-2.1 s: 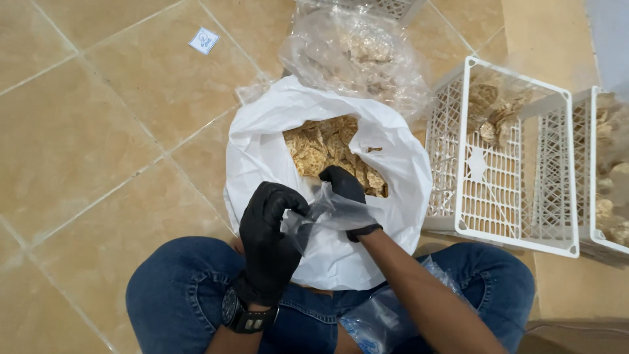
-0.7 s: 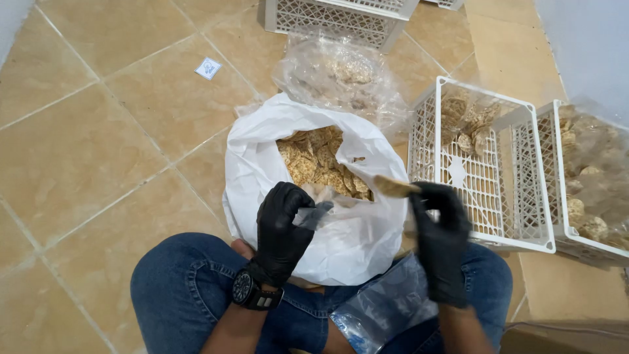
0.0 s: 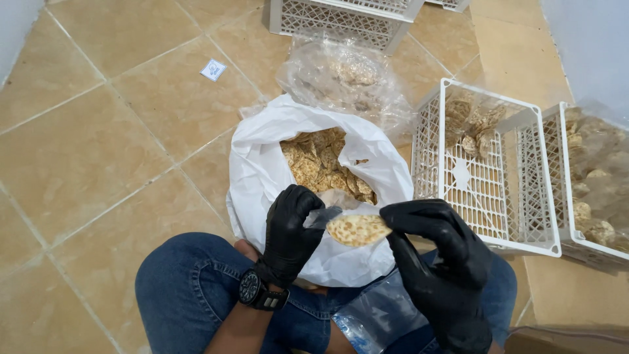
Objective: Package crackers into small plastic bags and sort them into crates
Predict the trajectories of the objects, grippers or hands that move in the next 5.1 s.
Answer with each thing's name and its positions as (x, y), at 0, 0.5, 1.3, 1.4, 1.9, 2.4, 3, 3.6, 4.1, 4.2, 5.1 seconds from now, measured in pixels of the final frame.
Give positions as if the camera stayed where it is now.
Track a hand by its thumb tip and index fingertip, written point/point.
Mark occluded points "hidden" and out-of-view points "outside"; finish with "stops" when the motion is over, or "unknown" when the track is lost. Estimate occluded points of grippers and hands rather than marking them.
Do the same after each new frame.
small clear plastic bag: (332, 206) (341, 209) (338, 205) (338, 205) (336, 216) (348, 211) (347, 225) (319, 201) (319, 194) (304, 186) (305, 179)
round golden cracker: (358, 229) (343, 212) (331, 209) (333, 209) hidden hidden hidden (303, 186) (304, 181) (304, 180) (286, 168)
round golden cracker: hidden hidden hidden hidden hidden hidden hidden hidden hidden (329, 198) (348, 214)
left hand: (337, 206)/(317, 212) (328, 212)/(325, 214) (354, 221)/(340, 191) (355, 223)/(343, 190) (353, 217)/(346, 194) (348, 242)/(339, 192) (336, 215)/(331, 224) (310, 209)/(309, 207) (306, 189)/(303, 193) (288, 170)/(288, 172) (320, 190)/(316, 202)
right hand: (393, 226)/(391, 217) (364, 211)/(364, 210) (372, 201)/(355, 190) (380, 199)/(355, 192) (362, 216)/(343, 217) (367, 212)/(366, 174) (357, 247)/(351, 242) (333, 236)/(327, 232) (336, 204)/(338, 188) (326, 206)/(332, 187) (366, 221)/(368, 222)

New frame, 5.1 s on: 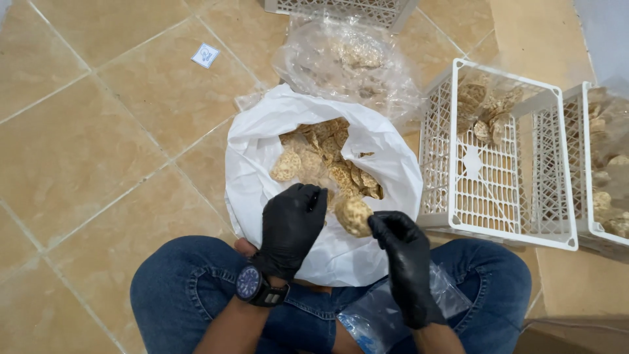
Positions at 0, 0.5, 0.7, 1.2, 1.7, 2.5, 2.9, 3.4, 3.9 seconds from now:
small clear plastic bag: (307, 177) (316, 183) (322, 184) (320, 183) (318, 176) (318, 180) (326, 183) (328, 188) (335, 187)
round golden cracker: (286, 166) (290, 177) (302, 175) (298, 185) hidden hidden hidden hidden hidden
round golden cracker: (354, 214) (348, 211) (340, 192) (328, 183) hidden hidden hidden hidden hidden
left hand: (323, 190)/(319, 202) (344, 210)/(338, 220) (353, 217)/(345, 225) (341, 204)/(332, 215) (327, 190)/(322, 192) (323, 200)/(318, 201) (322, 199)/(318, 201) (318, 196)/(315, 200) (322, 200)/(320, 201)
right hand: (373, 221)/(375, 222) (356, 225)/(355, 219) (361, 220)/(360, 209) (343, 208)/(347, 193) (349, 224)/(328, 192) (321, 228)/(319, 209) (330, 229)/(326, 209) (336, 224)/(341, 195) (362, 187)/(358, 175)

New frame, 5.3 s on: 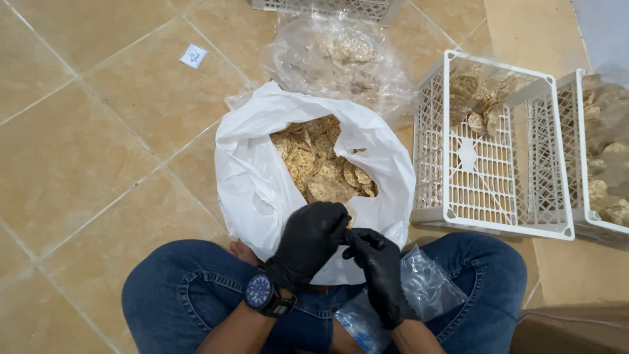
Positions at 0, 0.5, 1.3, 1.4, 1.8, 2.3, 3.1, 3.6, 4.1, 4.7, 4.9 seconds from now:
small clear plastic bag: (329, 194) (332, 200) (335, 196) (335, 197) (341, 195) (340, 195) (330, 198) (344, 202) (324, 195) (327, 184) (327, 184)
round golden cracker: (348, 216) (332, 202) hidden hidden hidden hidden hidden hidden hidden hidden hidden
round golden cracker: hidden hidden hidden hidden hidden hidden hidden hidden hidden (358, 173) (384, 205)
left hand: (347, 217)/(343, 218) (344, 240)/(346, 233) (333, 214)/(334, 218) (334, 210)/(331, 216) (344, 215)/(344, 216) (342, 215)/(335, 212) (321, 220)/(324, 216) (327, 225)/(320, 222) (334, 233)/(327, 231) (331, 207)/(329, 209) (334, 204)/(333, 203)
right hand: (350, 235)/(346, 234) (345, 252)/(347, 246) (334, 253)/(331, 233) (333, 249)/(333, 238) (337, 226)/(356, 217) (358, 222)/(357, 207) (358, 214)/(355, 208) (361, 230)/(359, 222) (357, 195)/(354, 178) (370, 178)/(374, 171) (401, 204)/(404, 205)

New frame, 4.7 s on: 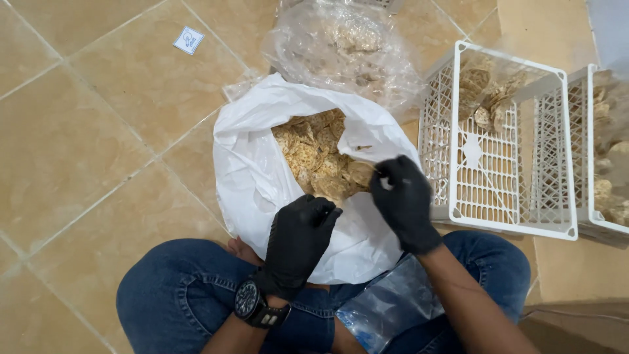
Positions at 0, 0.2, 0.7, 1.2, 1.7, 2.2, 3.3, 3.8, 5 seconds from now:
small clear plastic bag: (330, 187) (331, 187) (336, 196) (335, 192) (327, 188) (323, 192) (342, 191) (338, 194) (345, 190)
round golden cracker: (362, 173) (392, 212) (362, 220) hidden hidden hidden hidden hidden hidden
round golden cracker: hidden hidden hidden hidden hidden (323, 162) (385, 212) (355, 219) hidden
left hand: (335, 211)/(332, 213) (338, 209)/(336, 208) (342, 209)/(336, 223) (334, 210)/(330, 222) (327, 210)/(322, 224) (327, 214)/(325, 226) (340, 208)/(332, 220) (338, 207)/(334, 215) (342, 214)/(337, 226)
right hand: (374, 178)/(379, 172) (410, 211)/(414, 212) (380, 228)/(383, 237) (343, 226)/(350, 232) (374, 192)/(370, 184) (319, 164)/(317, 149) (403, 221)/(406, 212) (374, 226)/(367, 220) (361, 208)/(366, 200)

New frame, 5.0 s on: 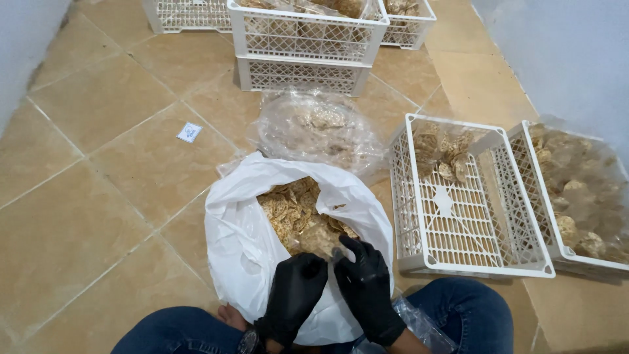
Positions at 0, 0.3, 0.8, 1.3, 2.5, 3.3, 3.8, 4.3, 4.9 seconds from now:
small clear plastic bag: (322, 241) (321, 240) (318, 241) (311, 241) (313, 250) hidden hidden (317, 240) (315, 244)
left hand: (322, 264)/(318, 276) (320, 261)/(318, 272) (314, 259)/(312, 265) (304, 266)/(300, 272) (321, 267)/(323, 270) (326, 271)/(322, 272) (331, 275)/(324, 275) (338, 277)/(328, 277) (326, 262)/(326, 266)
right hand: (338, 257)/(341, 249) (332, 256)/(329, 244) (335, 278)/(331, 265) (318, 234)/(314, 229) (295, 213)/(301, 200) (289, 224)/(297, 196) (287, 217)/(297, 205) (307, 205)/(315, 195) (286, 220)/(292, 216)

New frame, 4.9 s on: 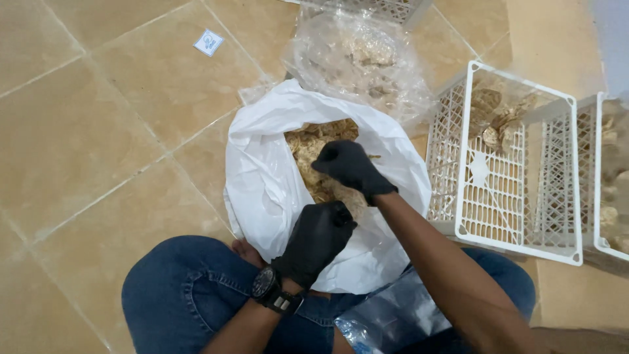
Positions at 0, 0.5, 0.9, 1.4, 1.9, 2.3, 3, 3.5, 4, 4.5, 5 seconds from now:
small clear plastic bag: (346, 197) (355, 199) (354, 198) (344, 202) (342, 199) (354, 203) (356, 205) (365, 195) (344, 187) (295, 174) (301, 180)
round golden cracker: (313, 175) (385, 234) (364, 219) (343, 204) hidden hidden hidden hidden hidden hidden hidden
left hand: (357, 218)/(354, 221) (361, 208)/(354, 221) (368, 226)/(366, 230) (341, 224)/(332, 216) (342, 221)/(335, 229) (338, 198)/(333, 206) (363, 216)/(361, 190) (375, 228)/(363, 193) (356, 208)/(350, 183) (281, 164)/(284, 149) (282, 154)/(292, 154)
right hand: (315, 165)/(321, 161) (402, 244)/(406, 242) (366, 231)/(366, 228) (350, 230)/(353, 232) (345, 222)/(351, 199) (373, 201)/(363, 195) (392, 191)/(374, 175) (385, 171)/(390, 172) (436, 213)/(412, 203) (351, 189)/(346, 176) (308, 187)/(314, 177)

